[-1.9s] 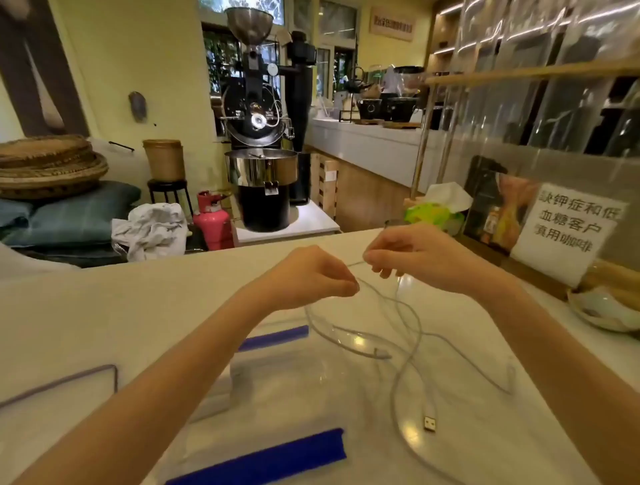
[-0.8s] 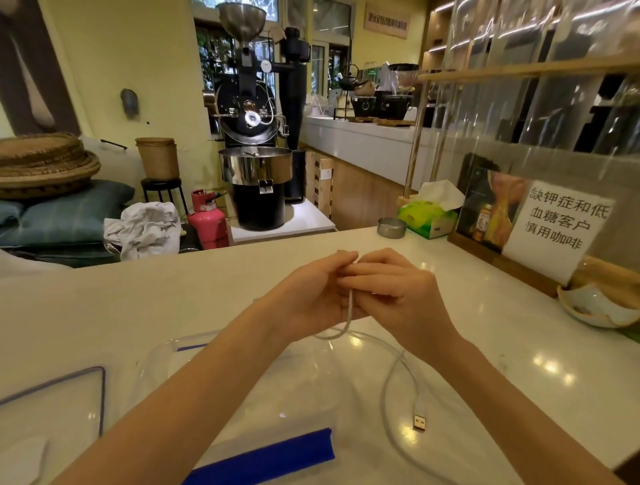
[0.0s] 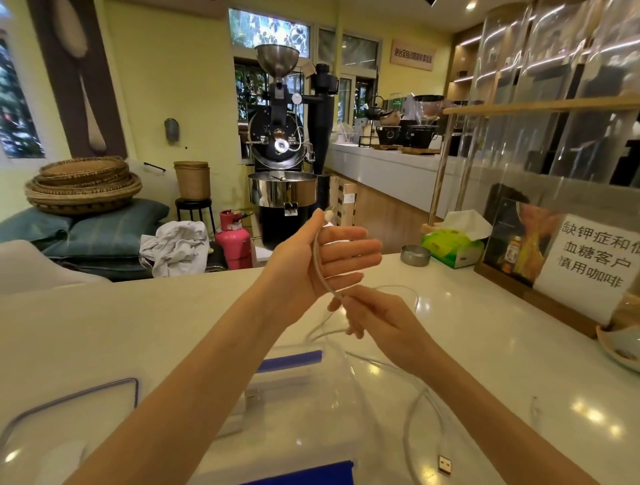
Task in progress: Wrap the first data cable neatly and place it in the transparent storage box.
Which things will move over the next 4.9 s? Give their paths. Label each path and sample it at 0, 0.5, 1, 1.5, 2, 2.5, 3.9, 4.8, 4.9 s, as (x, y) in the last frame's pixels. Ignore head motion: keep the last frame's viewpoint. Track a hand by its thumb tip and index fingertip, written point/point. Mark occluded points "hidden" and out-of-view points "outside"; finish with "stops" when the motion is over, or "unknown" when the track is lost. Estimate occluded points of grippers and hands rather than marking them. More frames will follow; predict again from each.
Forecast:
white USB data cable (first): (332, 293) (341, 289) (319, 316) (307, 281) (297, 301) (318, 321) (328, 330) (295, 283) (292, 277)
left hand: (318, 212)/(364, 234) (314, 211)/(353, 214) (339, 267)/(375, 308) (287, 261)/(317, 265) (283, 236)/(329, 246) (330, 280)/(359, 310) (339, 286)/(370, 320) (284, 234)/(322, 239) (284, 228)/(324, 233)
right hand: (343, 297)/(328, 306) (348, 300)/(331, 315) (315, 274)/(305, 264) (298, 275)/(290, 273) (310, 340)/(303, 325) (330, 269)/(335, 278) (327, 263)/(349, 293) (305, 326)/(309, 357) (313, 321)/(328, 354)

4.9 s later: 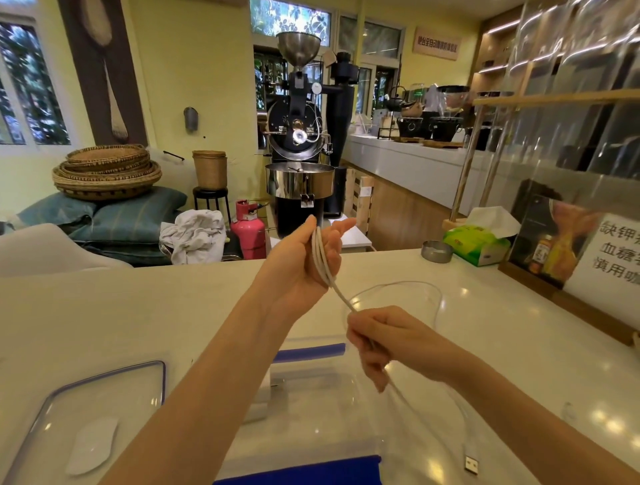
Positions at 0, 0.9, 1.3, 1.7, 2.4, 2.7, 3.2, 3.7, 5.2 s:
white USB data cable (first): (324, 268) (349, 307) (335, 291) (334, 289) (338, 311) (323, 302) (328, 311) (334, 320) (341, 306)
left hand: (315, 218)/(357, 224) (341, 270)/(370, 295) (317, 252)/(354, 262) (316, 229)/(363, 237) (345, 281)/(375, 323) (323, 273)/(347, 311) (308, 264)/(316, 293) (307, 273)/(335, 305) (321, 283)/(333, 288)
right hand: (344, 313)/(358, 348) (352, 273)/(348, 287) (344, 306)/(338, 330) (335, 328)/(355, 360) (354, 280)/(343, 284) (360, 314)/(343, 276) (359, 275)/(337, 280) (340, 289)/(325, 294) (367, 273)/(350, 265)

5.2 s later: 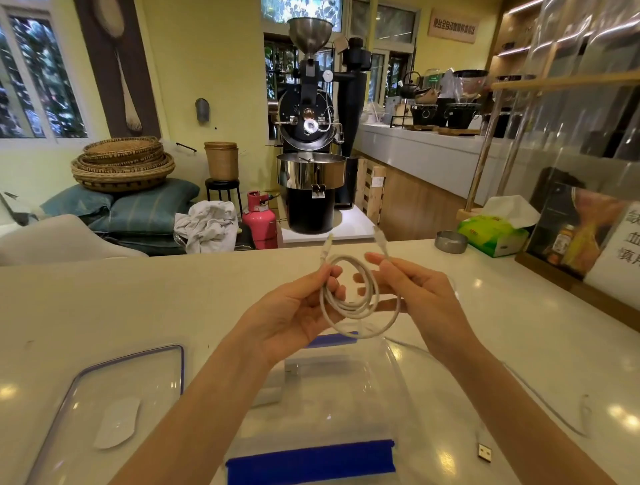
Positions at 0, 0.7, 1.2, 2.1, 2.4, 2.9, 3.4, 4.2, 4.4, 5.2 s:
white USB data cable (first): (355, 293) (351, 289) (366, 305) (375, 302) (370, 311) (369, 318) (376, 330) (386, 338) (381, 337) (344, 340)
left hand: (334, 270)/(347, 276) (333, 265)/(350, 272) (350, 278)/(369, 290) (354, 280)/(373, 289) (356, 284)/(372, 298) (357, 288)/(372, 289) (365, 297)/(383, 304) (372, 307)/(387, 324) (367, 308)/(383, 329) (335, 315)/(349, 330)
right hand: (381, 261)/(364, 253) (366, 285)/(371, 288) (362, 279)/(351, 265) (427, 249)/(416, 242) (394, 274)/(385, 266) (375, 295)/(369, 272) (367, 307)/(361, 291) (370, 302)/(363, 311) (360, 301)/(351, 306) (359, 313)/(351, 314)

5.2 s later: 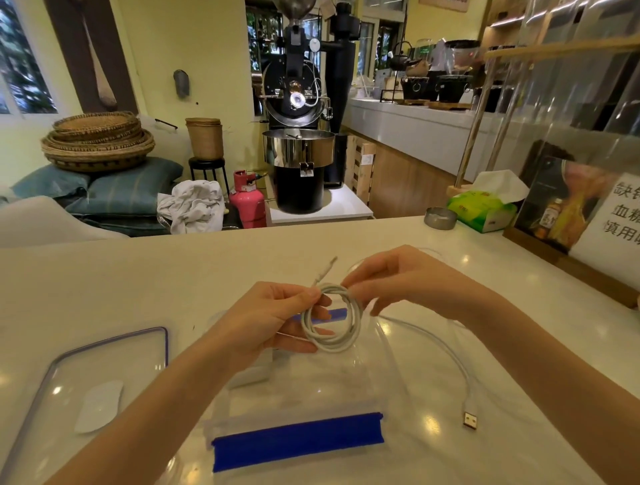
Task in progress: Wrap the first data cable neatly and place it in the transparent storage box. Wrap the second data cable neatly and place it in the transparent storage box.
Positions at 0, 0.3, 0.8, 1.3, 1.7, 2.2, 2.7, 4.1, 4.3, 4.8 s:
white USB data cable (first): (331, 317) (342, 349) (344, 362) (336, 362) stops
white USB data cable (second): (438, 254) (438, 254) (438, 254) (438, 254) (438, 254) (439, 264) (407, 260) (342, 266) (324, 255) (356, 275)
left hand: (323, 292)/(337, 307) (333, 326)/(334, 349) (331, 347)/(321, 373) (360, 319)/(353, 334) (473, 347)/(469, 349) (473, 379)/(472, 382) (434, 289)/(447, 273) (326, 207)/(362, 203) (306, 177)/(340, 173) (356, 237)/(368, 242)
right hand: (347, 289)/(340, 291) (341, 329)/(340, 321) (335, 327)/(331, 319) (402, 300)/(394, 297) (461, 321)/(460, 319) (470, 334)/(471, 324) (442, 281)/(437, 276) (333, 245)/(329, 267) (319, 265)/(298, 243) (341, 269)/(329, 270)

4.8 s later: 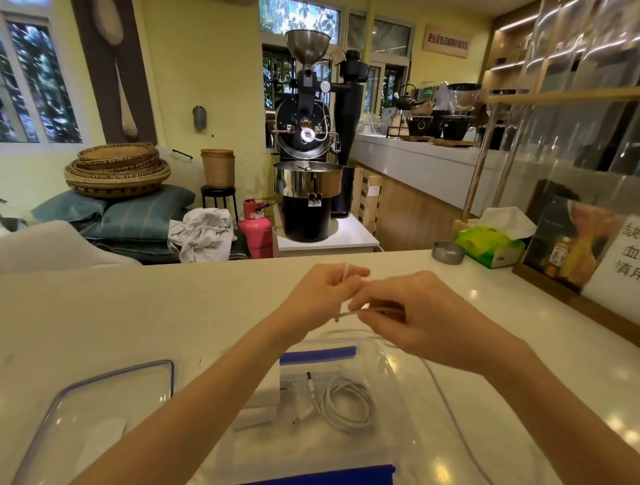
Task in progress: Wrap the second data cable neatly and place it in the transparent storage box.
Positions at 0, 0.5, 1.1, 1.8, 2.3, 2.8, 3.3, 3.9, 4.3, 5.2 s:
white USB data cable (second): (365, 311) (366, 311) (341, 267) (376, 306) (397, 306) (376, 259) (344, 234) (340, 247) (321, 260) (317, 287)
left hand: (367, 276)/(378, 280) (363, 264)/(405, 306) (332, 202)/(364, 203) (370, 260)/(373, 300) (379, 268)/(386, 294) (348, 248)/(353, 261) (322, 222)/(335, 239) (337, 205)/(347, 219) (323, 198)/(339, 215) (327, 253)/(347, 273)
right hand: (353, 309)/(341, 309) (369, 261)/(364, 252) (347, 301)/(327, 283) (359, 283)/(357, 274) (371, 267)/(363, 267) (393, 254)/(371, 272) (402, 241)/(394, 250) (351, 246)/(368, 205) (313, 278)/(299, 294) (317, 295)/(315, 302)

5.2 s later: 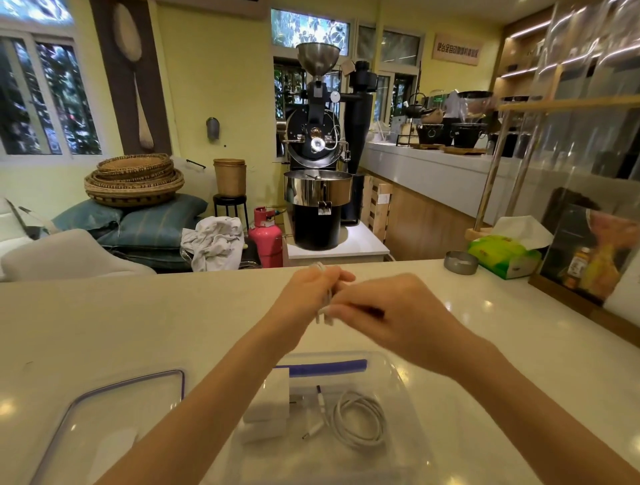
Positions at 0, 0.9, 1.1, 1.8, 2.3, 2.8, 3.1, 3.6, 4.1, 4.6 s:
white USB data cable (second): (327, 298) (331, 271) (325, 267) (342, 314) (351, 286) (329, 264) (328, 264) (328, 266) (348, 298) (355, 320)
left hand: (338, 265)/(358, 285) (321, 223)/(334, 227) (311, 228)/(326, 229) (364, 280)/(371, 320) (361, 250)/(377, 275) (313, 231)/(330, 227) (315, 229)/(332, 234) (316, 230)/(333, 232) (362, 266)/(378, 298) (367, 273)/(385, 333)
right hand: (327, 309)/(326, 316) (339, 304)/(321, 295) (336, 318)/(326, 318) (355, 300)/(343, 296) (375, 268)/(361, 270) (343, 308)/(334, 315) (345, 305)/(333, 304) (357, 303)/(342, 293) (366, 306)/(363, 305) (370, 286)/(363, 282)

